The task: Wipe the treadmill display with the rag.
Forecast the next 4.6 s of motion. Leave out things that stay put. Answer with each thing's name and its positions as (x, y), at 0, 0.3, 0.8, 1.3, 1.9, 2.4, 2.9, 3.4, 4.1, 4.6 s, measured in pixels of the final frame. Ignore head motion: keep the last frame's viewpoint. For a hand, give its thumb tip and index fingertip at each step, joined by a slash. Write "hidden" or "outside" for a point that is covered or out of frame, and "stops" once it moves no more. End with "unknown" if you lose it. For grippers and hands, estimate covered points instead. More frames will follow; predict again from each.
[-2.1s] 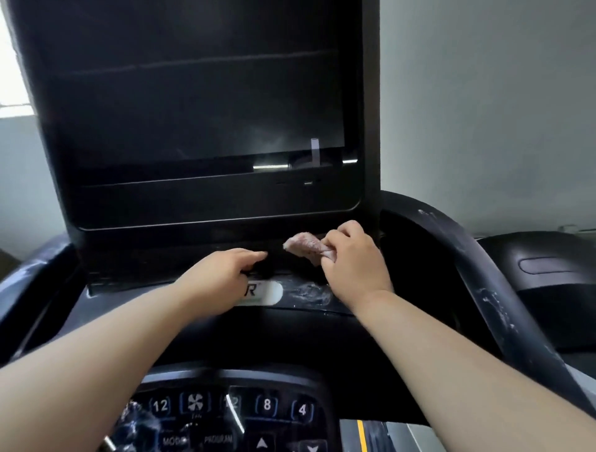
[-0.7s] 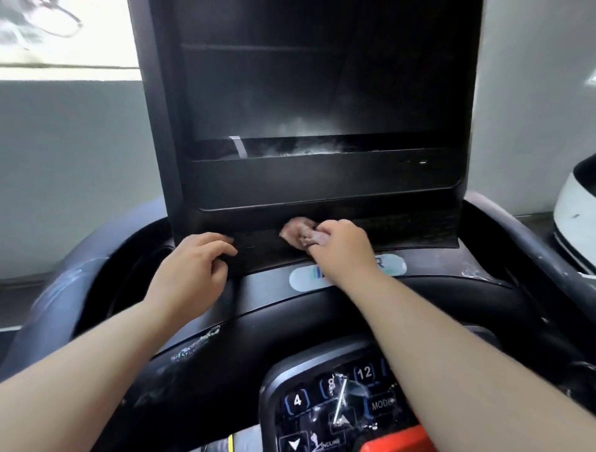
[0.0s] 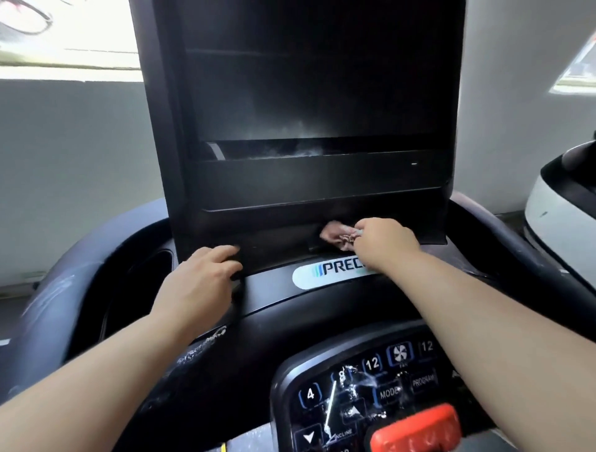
small pink rag: (339, 235) (294, 252) (313, 245) (302, 249) (250, 244) (302, 247) (202, 277) (206, 276) (423, 176) (386, 144)
left hand: (217, 294)/(234, 280) (217, 287)/(236, 279) (219, 294)/(234, 289) (214, 303)/(227, 294) (217, 287)/(246, 252) (289, 246)/(304, 241) (184, 287)/(206, 286) (187, 302)/(206, 292) (423, 188)/(423, 176) (386, 162)/(385, 135)
right hand: (362, 239)/(359, 239) (310, 260)/(300, 249) (326, 249)/(317, 247) (323, 253)/(311, 248) (264, 251)/(253, 240) (356, 250)/(330, 235) (309, 259)/(287, 247) (305, 256)/(285, 251) (465, 196)/(463, 184) (449, 143)/(458, 127)

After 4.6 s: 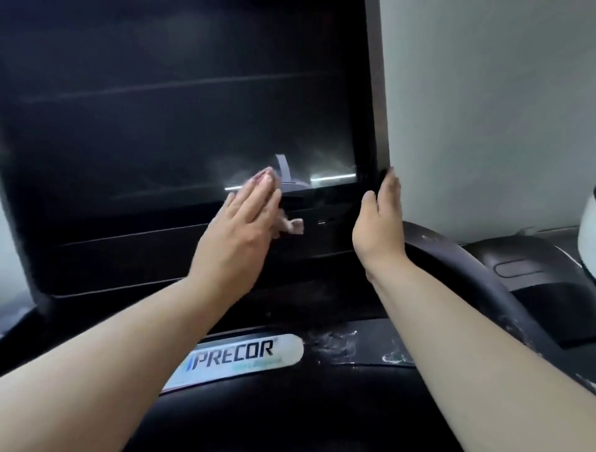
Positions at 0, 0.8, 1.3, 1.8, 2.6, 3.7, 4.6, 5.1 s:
small pink rag: (276, 205) (349, 190) (188, 228) (140, 260) (18, 214) outside outside outside
left hand: (273, 227)/(276, 193) (343, 215)/(344, 172) (181, 252)/(180, 214) (117, 285)/(133, 244) (24, 233)/(6, 197) outside outside outside
right hand: (374, 192)/(394, 167) (374, 203)/(389, 166) (344, 203)/(360, 170) (207, 237)/(217, 198) (96, 227)/(95, 185) (47, 37)/outside outside outside

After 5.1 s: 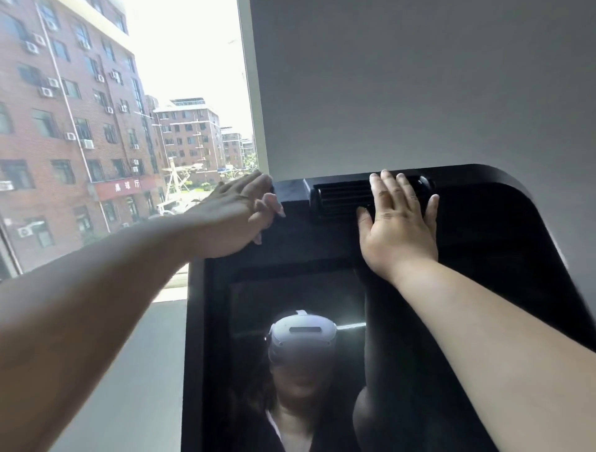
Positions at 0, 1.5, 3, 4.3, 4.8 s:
small pink rag: (266, 205) outside outside outside outside
left hand: (276, 201)/(282, 211) outside outside outside outside
right hand: (363, 205)/(377, 170) outside outside outside outside

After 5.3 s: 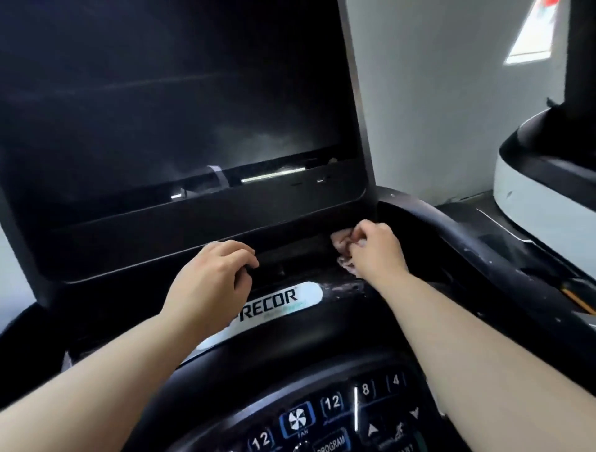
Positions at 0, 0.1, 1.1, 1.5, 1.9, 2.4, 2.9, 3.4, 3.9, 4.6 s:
small pink rag: (346, 250) (378, 253) (361, 145) (346, 80) outside outside outside outside outside outside
left hand: (239, 276)/(253, 271) (256, 273)/(269, 268) (321, 181)/(325, 183) (309, 115)/(317, 114) (275, 50)/(280, 21) outside outside outside outside outside
right hand: (357, 242)/(354, 241) (384, 245)/(385, 244) (356, 141)/(371, 122) (328, 107)/(364, 59) (318, 11)/outside outside outside outside outside outside

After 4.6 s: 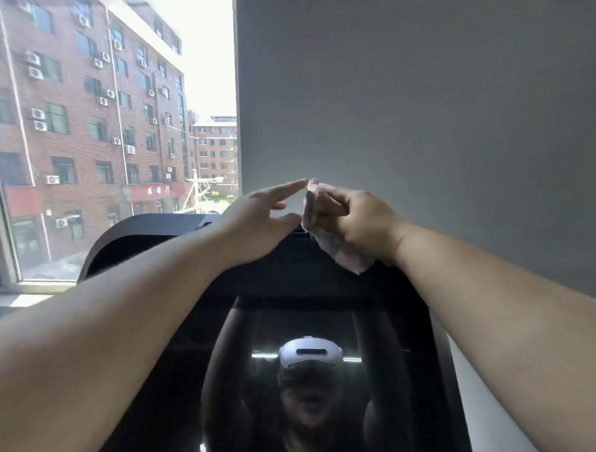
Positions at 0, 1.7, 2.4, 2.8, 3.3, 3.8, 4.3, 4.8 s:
small pink rag: (328, 226) (223, 220) (232, 220) (372, 227) (364, 233) (459, 249) (431, 280) outside
left hand: (299, 211)/(313, 175) (230, 211)/(235, 214) (250, 206)/(244, 219) (384, 216)/(369, 222) (367, 210)/(361, 216) (455, 223)/(465, 244) (390, 317)/(408, 283) outside/(446, 398)
right hand: (315, 215)/(307, 191) (307, 223)/(314, 208) (309, 249)/(338, 206) (384, 265)/(413, 224) (414, 260)/(412, 239) (467, 262)/(469, 236) (440, 260)/(421, 257) (477, 394)/(461, 434)

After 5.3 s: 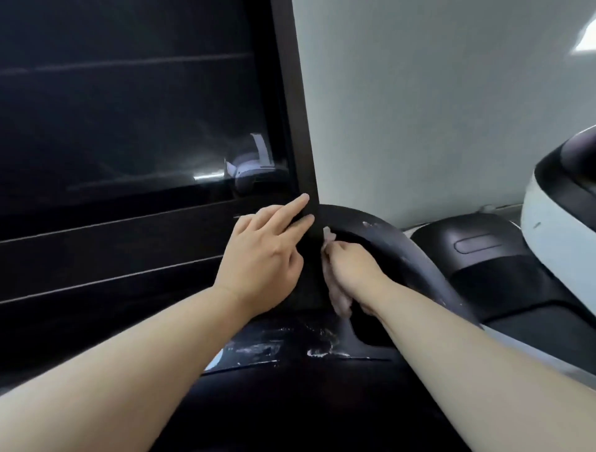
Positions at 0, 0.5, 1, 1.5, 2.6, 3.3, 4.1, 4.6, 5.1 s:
small pink rag: (333, 275) (327, 241) (320, 203) (320, 204) (326, 254) (307, 128) (317, 83) outside outside
left hand: (291, 246)/(306, 216) (295, 252)/(302, 187) (309, 248)/(313, 154) (310, 250)/(317, 155) (323, 247)/(317, 153) (313, 135)/(287, 10) (302, 79)/outside outside outside
right hand: (330, 243)/(319, 262) (316, 217)/(299, 225) (319, 199)/(295, 214) (319, 206)/(301, 208) (324, 237)/(305, 230) (312, 76)/(278, 91) (329, 67)/(302, 73) outside outside

